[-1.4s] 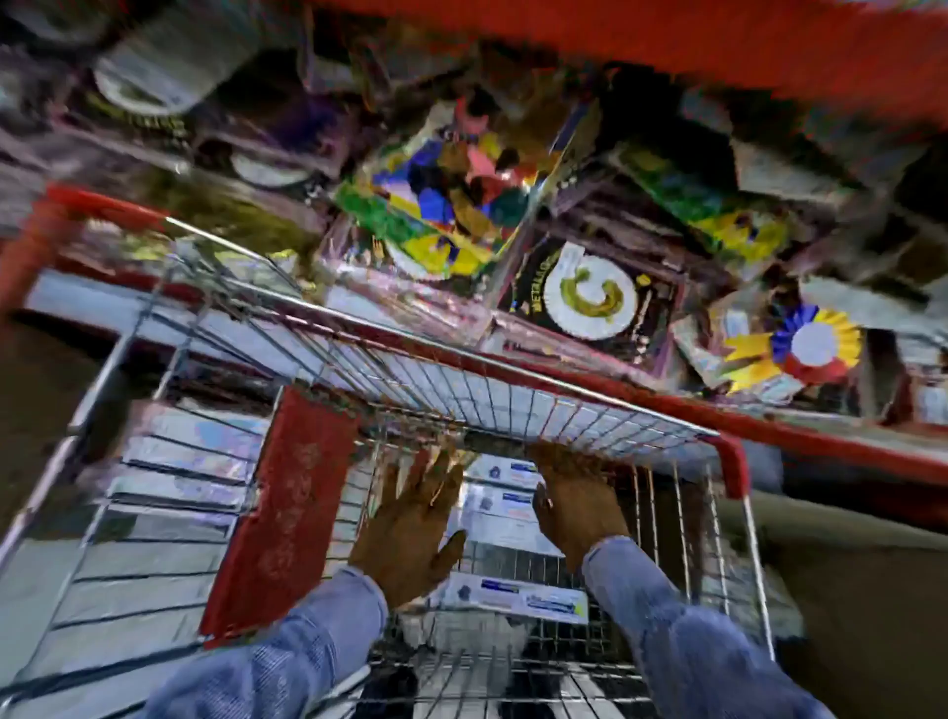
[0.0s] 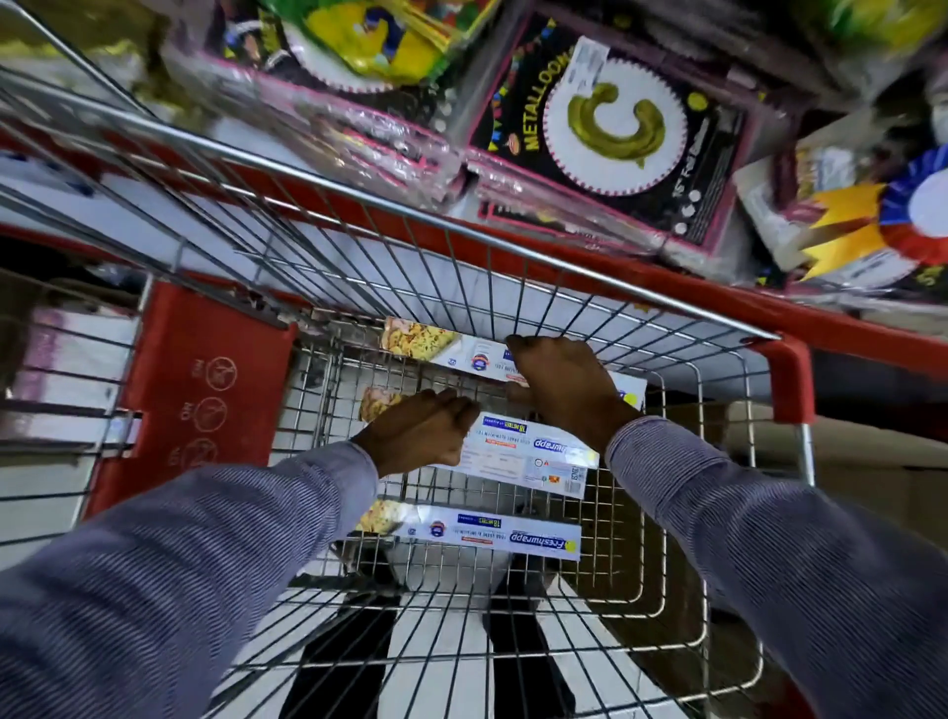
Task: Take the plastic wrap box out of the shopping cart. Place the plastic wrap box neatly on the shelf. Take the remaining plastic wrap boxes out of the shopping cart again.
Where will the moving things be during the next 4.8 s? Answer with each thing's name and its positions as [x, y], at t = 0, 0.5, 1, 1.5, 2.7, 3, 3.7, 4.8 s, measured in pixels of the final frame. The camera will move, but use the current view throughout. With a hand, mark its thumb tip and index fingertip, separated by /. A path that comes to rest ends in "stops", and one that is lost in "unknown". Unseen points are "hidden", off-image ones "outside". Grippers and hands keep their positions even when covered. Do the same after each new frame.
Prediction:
white Freshwrapp box: [507, 363] outside hidden hidden hidden hidden hidden hidden
white Freshwrapp box: [478, 430] [514, 319] hidden hidden hidden hidden hidden hidden
white Freshwrapp box: [468, 529] [468, 529] hidden hidden hidden hidden hidden [448, 529]
left hand: [449, 434]/[459, 405] [329, 431]/[406, 223] unknown
right hand: [508, 384]/[510, 343] outside unknown

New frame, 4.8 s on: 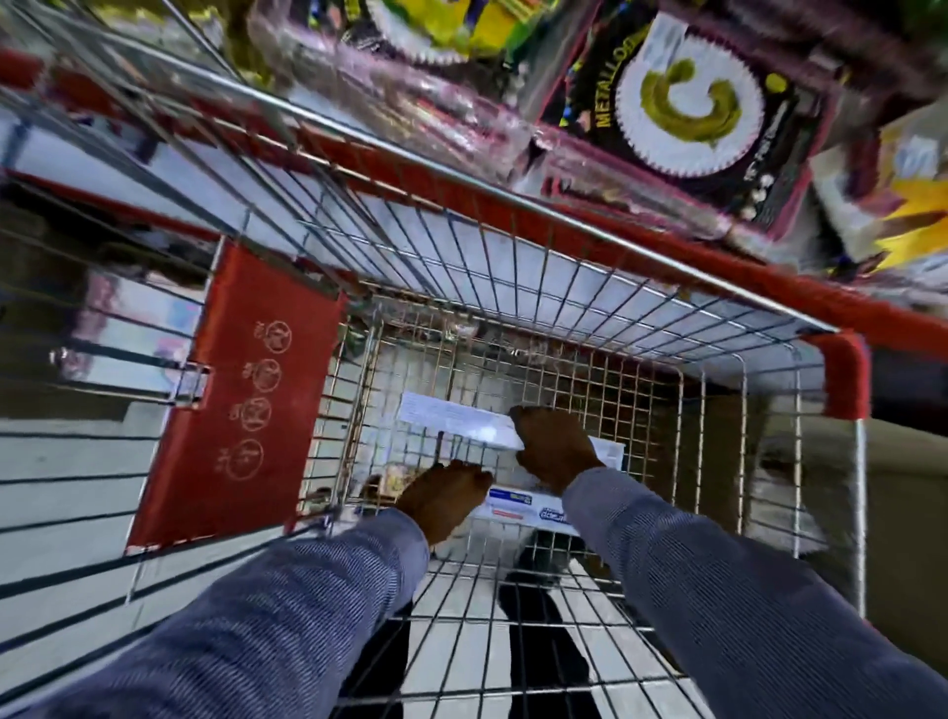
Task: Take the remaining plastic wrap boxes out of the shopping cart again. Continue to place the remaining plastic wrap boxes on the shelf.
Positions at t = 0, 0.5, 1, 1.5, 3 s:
white Freshwrapp box: [508, 431] [535, 255] hidden hidden hidden
white Freshwrapp box: [486, 501] [519, 429] hidden hidden hidden
left hand: [464, 491]/[478, 476] [483, 460]/[489, 393] unknown
right hand: [529, 447]/[518, 412] [597, 316]/[586, 239] unknown

